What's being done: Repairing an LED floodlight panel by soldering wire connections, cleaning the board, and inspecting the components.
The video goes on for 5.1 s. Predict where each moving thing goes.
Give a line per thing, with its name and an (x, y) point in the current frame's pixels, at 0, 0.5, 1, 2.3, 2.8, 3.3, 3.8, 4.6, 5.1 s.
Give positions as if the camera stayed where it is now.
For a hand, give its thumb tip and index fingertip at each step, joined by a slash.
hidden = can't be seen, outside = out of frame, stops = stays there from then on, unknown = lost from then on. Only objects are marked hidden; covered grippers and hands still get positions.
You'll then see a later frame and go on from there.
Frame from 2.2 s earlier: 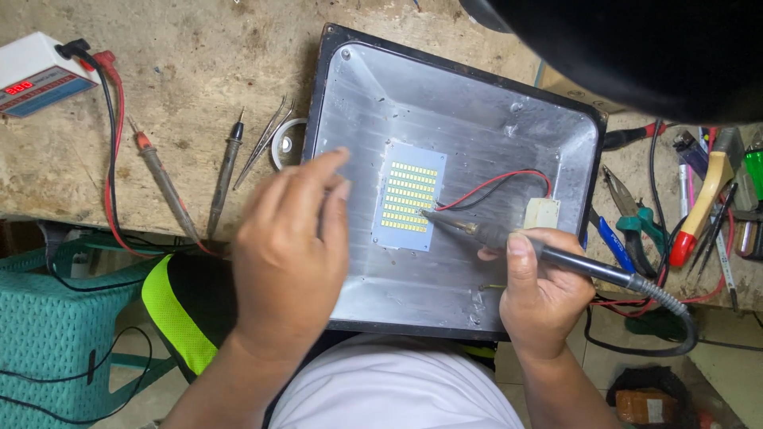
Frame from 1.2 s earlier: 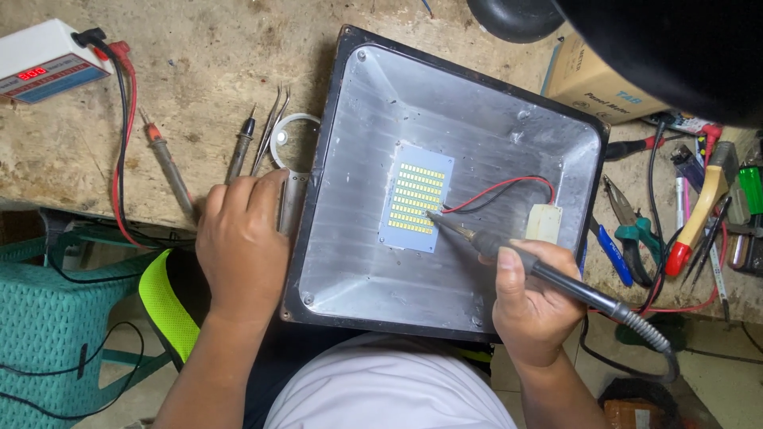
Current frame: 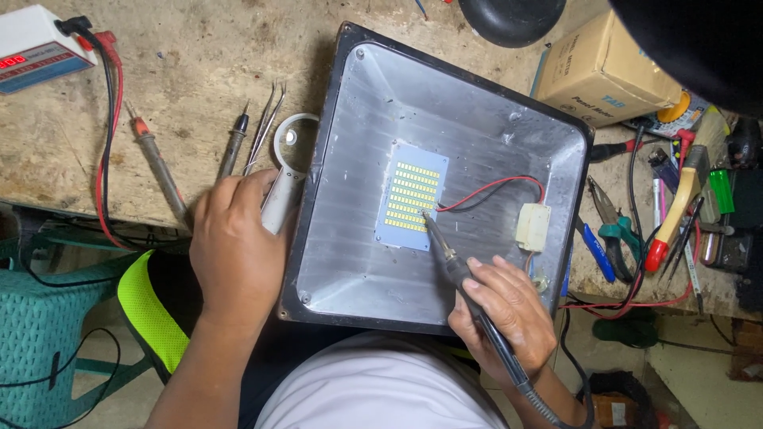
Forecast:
black soldering iron: (477, 305) (470, 304) (469, 304) (470, 306) (467, 307) (471, 306) (466, 308) (534, 310) outside
metal tweezers: (263, 126) (263, 126) (263, 126) (263, 126) (263, 126) (263, 126) (263, 126) (266, 131) (235, 124)
left hand: (278, 210)/(272, 172) (269, 211)/(272, 171) (270, 212)/(272, 171) (262, 211)/(270, 173) (267, 211)/(270, 171) (288, 202)/(272, 171) (281, 207)/(271, 172) (272, 168)/(256, 145) (227, 141)/(220, 139)
right hand: (458, 297)/(468, 285) (454, 298)/(462, 284) (454, 297)/(462, 285) (457, 301)/(463, 288) (457, 302)/(458, 291) (458, 302)/(464, 290) (458, 299)/(455, 290) (519, 310)/(534, 298) outside

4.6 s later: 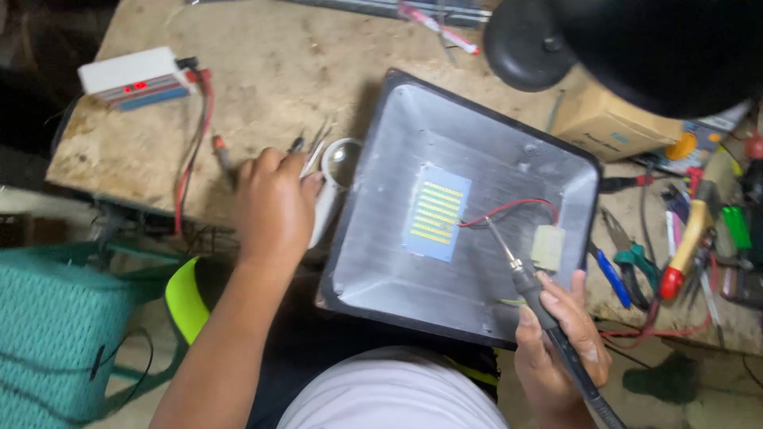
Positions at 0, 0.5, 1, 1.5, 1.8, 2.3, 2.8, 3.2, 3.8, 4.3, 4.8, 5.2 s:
black soldering iron: (542, 312) outside outside hidden hidden hidden hidden hidden hidden hidden hidden hidden
white magnifying glass: (333, 189) (333, 189) (333, 189) (333, 189) (333, 189) (326, 179) (430, 248) (431, 245) (428, 244) stops
metal tweezers: (314, 151) (288, 148) (303, 143) (385, 229) (473, 320) (483, 238) hidden hidden hidden hidden hidden hidden
left hand: (316, 182)/(305, 161) (277, 161)/(272, 158) (301, 151)/(294, 145) (276, 199)/(289, 203) (443, 337)/(444, 330) (319, 205)/(305, 179) (408, 268)/(409, 234) (407, 261)/(410, 231) stops
right hand: (528, 313)/(543, 301) outside outside (580, 304)/(572, 272) (495, 301)/(466, 303) (475, 240)/(470, 224) (470, 257)/(468, 247) (470, 250)/(469, 247) (476, 258)/(464, 237) (471, 243)/(467, 237) (475, 241)/(476, 255) (469, 236)/(471, 254)

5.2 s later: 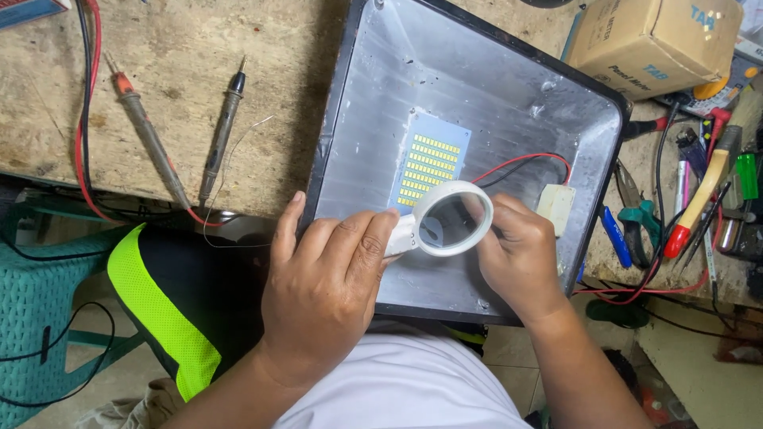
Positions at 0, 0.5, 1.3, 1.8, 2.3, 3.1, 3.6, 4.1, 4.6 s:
black soldering iron: hidden hidden hidden outside (696, 284) (512, 292) (515, 292) (509, 290) (506, 291)
white magnifying glass: (416, 231) (415, 230) (419, 232) (426, 233) (423, 245) (417, 241) (413, 238) stops
left hand: (394, 250)/(394, 210) (391, 248)/(392, 212) (393, 256)/(388, 217) (393, 252)/(392, 217) (385, 254)/(394, 221) (383, 244)/(392, 222) (387, 244)/(391, 218) (379, 245)/(389, 220) (379, 246)/(389, 218)
right hand: (466, 208)/(468, 227) (465, 210)/(469, 224) (591, 209)/(608, 177) outside (721, 314)/(722, 297) (504, 291)/(518, 283) (503, 290)/(519, 278) (500, 294)/(516, 283) (498, 295)/(514, 284)

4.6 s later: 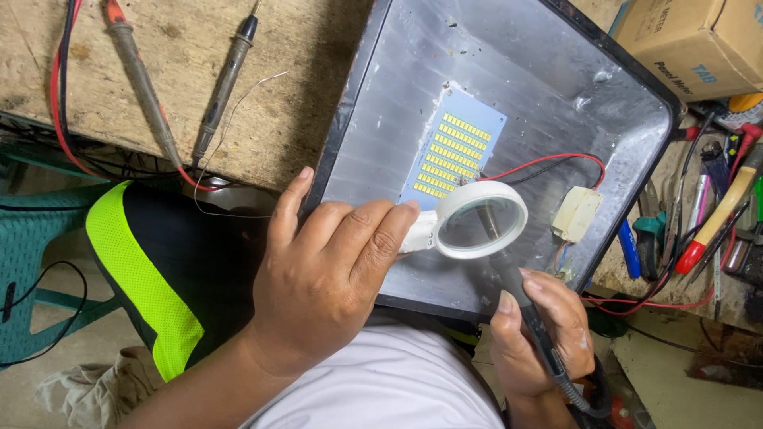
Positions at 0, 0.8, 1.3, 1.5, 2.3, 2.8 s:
black soldering iron: (520, 294) (508, 296) (506, 292) (502, 292) (507, 296) outside
white magnifying glass: (435, 230) (436, 227) (434, 226) (434, 227) (436, 226) (411, 220)
left hand: (398, 233)/(411, 204) (397, 232)/(411, 201) (396, 235)/(411, 201) (395, 234)/(411, 201) (399, 232)/(413, 201) (405, 243)/(388, 200)
right hand: (510, 297)/(529, 287) (498, 296)/(515, 291) (500, 300)/(517, 294) (494, 298)/(509, 293) (497, 299)/(516, 297) outside

